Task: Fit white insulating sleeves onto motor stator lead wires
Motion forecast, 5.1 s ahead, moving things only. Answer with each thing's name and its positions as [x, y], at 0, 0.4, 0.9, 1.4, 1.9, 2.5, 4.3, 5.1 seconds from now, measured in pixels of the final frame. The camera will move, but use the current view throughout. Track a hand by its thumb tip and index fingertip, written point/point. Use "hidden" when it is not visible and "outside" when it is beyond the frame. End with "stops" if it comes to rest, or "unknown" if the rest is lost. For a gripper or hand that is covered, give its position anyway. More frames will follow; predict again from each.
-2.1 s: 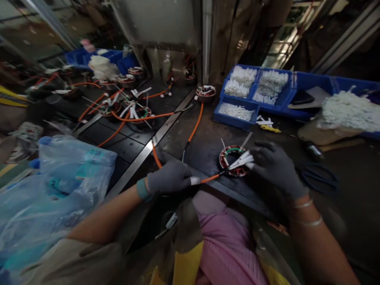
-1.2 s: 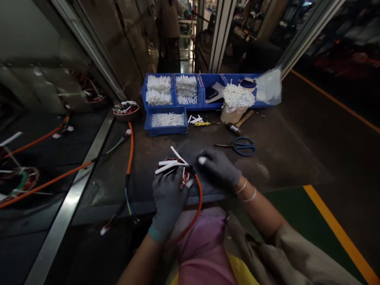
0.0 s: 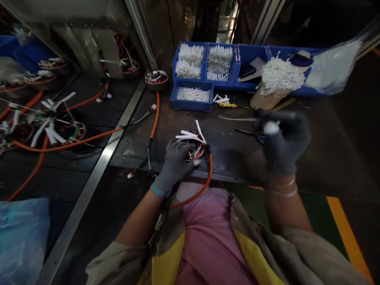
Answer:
white cable tie: [239, 119] [213, 166] [201, 155] [199, 151] [200, 150] [200, 150] hidden hidden
left hand: [199, 158]/[196, 148] [200, 159]/[199, 147] [193, 146]/[198, 145] [195, 148]/[199, 146] [195, 149]/[199, 147] [198, 152]/[202, 149] [175, 137]/[176, 137] [192, 164]/[199, 144]
right hand: [270, 120]/[273, 115] [233, 176]/[225, 174] [206, 160]/[200, 157] [202, 153]/[199, 151] [204, 152]/[202, 151] [202, 156]/[201, 157] [233, 127]/[234, 125] [197, 166]/[195, 162]

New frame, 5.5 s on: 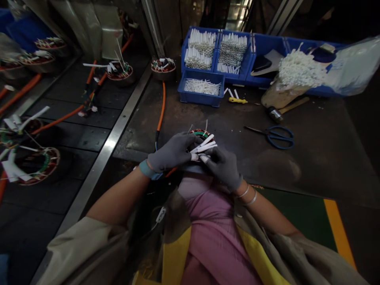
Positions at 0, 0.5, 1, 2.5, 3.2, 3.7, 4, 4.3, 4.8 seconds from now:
left hand: [200, 158]/[206, 146] [185, 168]/[182, 155] [154, 178]/[156, 183] [206, 164]/[207, 147] [200, 169]/[204, 146] [198, 163]/[204, 147] [200, 162]/[203, 149] [197, 166]/[204, 148] [200, 156]/[203, 153]
right hand: [204, 159]/[205, 158] [212, 153]/[211, 157] [208, 169]/[212, 176] [212, 157]/[200, 144] [213, 156]/[206, 133] [206, 165]/[207, 168] [202, 162]/[200, 167] [201, 173]/[203, 178] [208, 161]/[211, 163]

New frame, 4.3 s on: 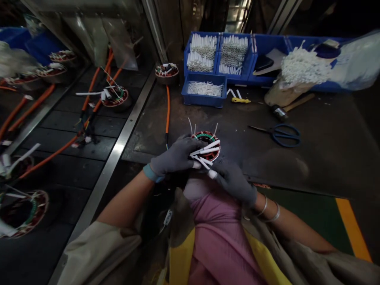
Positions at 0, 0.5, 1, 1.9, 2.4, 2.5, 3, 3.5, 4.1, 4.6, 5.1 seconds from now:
white cable tie: hidden hidden hidden hidden hidden hidden [240, 144] [226, 170] [227, 165] [227, 171] [219, 154]
left hand: [202, 166]/[209, 148] [205, 156]/[208, 153] [213, 158]/[213, 147] [210, 152]/[213, 152] [212, 154]/[214, 150] [212, 152]/[213, 151] [213, 152]/[216, 144] stops
right hand: [207, 173]/[209, 179] [213, 161]/[216, 164] [213, 154]/[212, 149] [282, 85]/[288, 73] [297, 74]/[299, 72] [309, 70]/[309, 71] [265, 154]/[265, 154] [243, 187]/[239, 187] [241, 176]/[238, 178] [244, 182]/[242, 184] [221, 159]/[219, 158]

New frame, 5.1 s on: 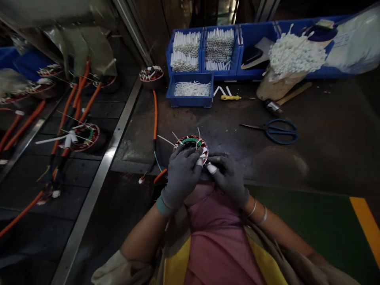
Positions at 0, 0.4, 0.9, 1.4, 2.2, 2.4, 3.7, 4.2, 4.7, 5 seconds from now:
white cable tie: [207, 159] [207, 158] [206, 158] [206, 157] [206, 158] [207, 158] [207, 158] [204, 153] [202, 152] hidden
left hand: [200, 158]/[204, 151] [201, 157]/[205, 150] [201, 157]/[205, 151] [200, 158]/[206, 152] [201, 157]/[205, 152] [201, 157]/[205, 151] [202, 157]/[206, 152] [199, 159]/[204, 151] [205, 162]/[199, 160] [202, 160]/[197, 161]
right hand: [209, 165]/[206, 163] [212, 162]/[208, 160] [210, 162]/[207, 159] [210, 160]/[208, 159] [210, 162]/[207, 160] [210, 162]/[207, 159] [210, 162]/[206, 160] [204, 162]/[208, 166] [203, 148]/[202, 146] [195, 146]/[194, 149]

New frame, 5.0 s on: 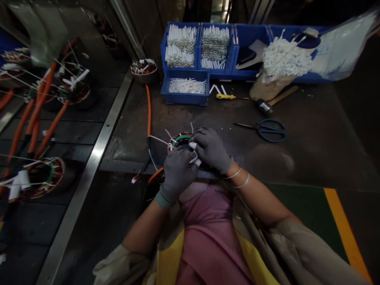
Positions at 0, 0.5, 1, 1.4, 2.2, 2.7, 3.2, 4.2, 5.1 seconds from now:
white cable tie: hidden hidden [255, 99] [218, 162] [201, 160] [200, 157] [202, 157] hidden hidden
left hand: [199, 157]/[194, 158] [200, 143]/[195, 134] [192, 141]/[193, 134] [197, 155]/[196, 146] [195, 160]/[192, 137] [194, 159]/[201, 150] [191, 159]/[197, 151] [189, 159]/[188, 157] [194, 162]/[195, 146]
right hand: [193, 143]/[191, 146] [269, 85]/[269, 85] [294, 89]/[285, 91] [237, 178]/[231, 176] [205, 159]/[200, 156] [202, 160]/[200, 158] [200, 162]/[203, 165] [307, 66]/[306, 65] [231, 182]/[222, 176]

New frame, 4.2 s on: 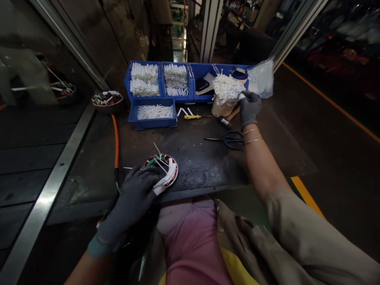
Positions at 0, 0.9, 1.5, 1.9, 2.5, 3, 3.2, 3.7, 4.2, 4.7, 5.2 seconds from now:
motor stator with orange cable: [160, 172] [166, 166] [164, 168] [165, 168] [165, 167] [161, 170] [168, 170] [165, 172] stops
blue-handled scissors: [227, 139] [227, 139] [227, 139] [227, 139] [227, 139] [227, 139] [225, 141] [203, 170] [206, 175] [195, 182] [196, 183]
white cable tie: hidden [178, 192] [168, 179] [166, 179] [162, 178] hidden hidden hidden hidden hidden hidden
left hand: [163, 185]/[163, 183] [170, 186]/[168, 169] [167, 183]/[170, 172] [166, 184]/[170, 172] [169, 185]/[168, 177] [167, 181]/[168, 180] [169, 186]/[167, 186] [169, 169]/[171, 167] unknown
right hand: [242, 94]/[241, 92] [203, 199]/[195, 194] [171, 183]/[173, 179] [168, 181]/[169, 179] [166, 184]/[163, 183] [174, 154]/[173, 154] [222, 138]/[219, 136] [199, 174]/[206, 168] [204, 180]/[212, 173] [199, 186]/[204, 178] [195, 187]/[201, 180]

